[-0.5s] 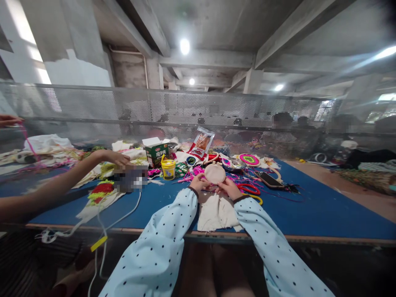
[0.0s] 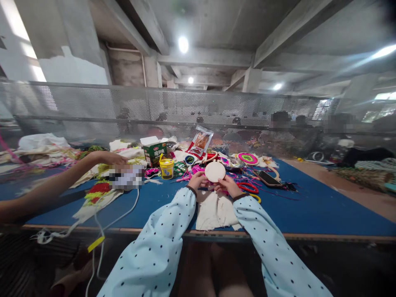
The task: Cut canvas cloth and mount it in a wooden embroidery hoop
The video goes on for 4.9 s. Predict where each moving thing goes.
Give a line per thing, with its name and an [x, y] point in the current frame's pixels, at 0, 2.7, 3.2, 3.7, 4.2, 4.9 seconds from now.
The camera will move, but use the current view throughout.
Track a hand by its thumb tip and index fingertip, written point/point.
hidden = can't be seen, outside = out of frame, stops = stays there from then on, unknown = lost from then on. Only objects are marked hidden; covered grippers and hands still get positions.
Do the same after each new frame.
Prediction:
wooden embroidery hoop: [215, 172] [215, 178] stops
left hand: [209, 178]/[208, 174] [214, 187]/[212, 169] [213, 187]/[211, 170] [215, 193]/[210, 169] [213, 189]/[210, 171] [215, 194]/[211, 172]
right hand: [217, 179]/[215, 177] [217, 187]/[217, 175] [215, 186]/[215, 176] [214, 193]/[214, 174] [215, 193]/[213, 173] [216, 183]/[217, 173]

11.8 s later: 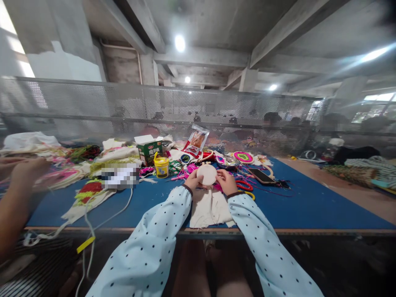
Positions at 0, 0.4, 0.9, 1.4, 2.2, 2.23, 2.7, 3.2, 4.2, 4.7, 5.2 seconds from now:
wooden embroidery hoop: [207, 174] [209, 172] [207, 179] [210, 182] [215, 190] [215, 189] [215, 198] [216, 200] [212, 194] stops
cream canvas cloth: [209, 207] [210, 207] [211, 208] [211, 211] [214, 209] [213, 208] [214, 202] stops
left hand: [206, 175]/[203, 169] [199, 168]/[201, 167] [203, 184]/[202, 175] [206, 178]/[207, 177] [214, 184]/[211, 183] [214, 183]/[210, 181] [213, 186]/[211, 183] [218, 207]/[221, 186] [220, 201]/[216, 182] [217, 192]/[214, 180] [194, 171]/[193, 169]
right hand: [216, 176]/[216, 172] [218, 175]/[217, 170] [237, 169]/[236, 166] [252, 172]/[263, 175] [226, 183]/[224, 176] [226, 182]/[224, 176] [229, 179]/[230, 175] [228, 179]/[226, 173] stops

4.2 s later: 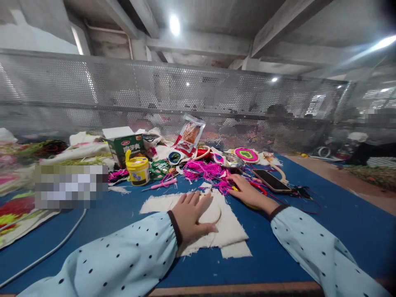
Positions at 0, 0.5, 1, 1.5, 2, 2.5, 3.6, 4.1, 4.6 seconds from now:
left hand: [217, 231]/[212, 194] [212, 215]/[210, 191] [182, 178]/[181, 174] [173, 180]/[170, 181] [172, 179]/[171, 180] [174, 179]/[172, 179] [195, 175]/[194, 175] [189, 176]/[190, 176] [183, 170]/[184, 171]
right hand: [228, 190]/[225, 180] [229, 190]/[226, 180] [229, 190]/[226, 181] [231, 188]/[228, 177] [224, 184]/[222, 179] [222, 180]/[223, 183] [223, 175]/[221, 175] [222, 189]/[216, 184] [235, 175]/[233, 172]

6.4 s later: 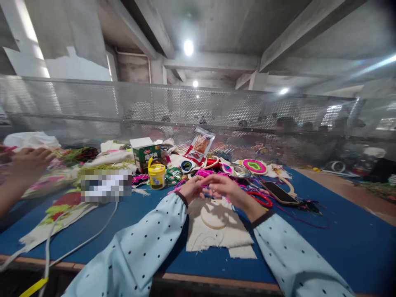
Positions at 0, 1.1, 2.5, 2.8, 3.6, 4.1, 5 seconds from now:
bright pink yarn: [207, 179] [217, 179] [217, 180] [216, 179] [215, 179] [214, 182] [219, 180]
left hand: [208, 182]/[205, 182] [194, 174]/[192, 175] [186, 168]/[187, 165] [174, 161]/[174, 159] [173, 161]/[173, 159] [211, 186]/[209, 187] [204, 181]/[203, 181]
right hand: [213, 187]/[206, 183] [277, 165]/[277, 164] [251, 180]/[253, 179] [257, 181]/[259, 181] [264, 177]/[264, 179] [207, 192]/[205, 188] [256, 170]/[264, 170]

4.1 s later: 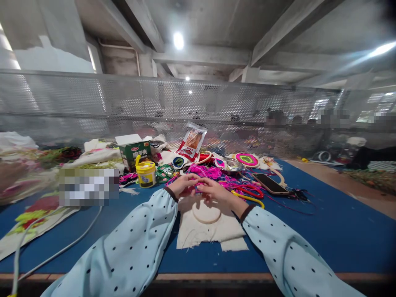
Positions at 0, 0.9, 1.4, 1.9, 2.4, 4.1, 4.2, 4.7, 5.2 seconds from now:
bright pink yarn: [204, 176] [210, 174] [205, 173] [209, 174] [207, 174] [241, 180] [247, 180] [279, 227] [246, 157]
left hand: [201, 180]/[200, 181] [194, 176]/[193, 175] [160, 152]/[160, 150] [178, 164]/[179, 162] [154, 149]/[154, 147] [170, 160]/[167, 161] stops
right hand: [197, 187]/[195, 182] [246, 161]/[254, 162] [223, 172]/[225, 169] [256, 154]/[262, 156] [247, 163]/[254, 162] unknown

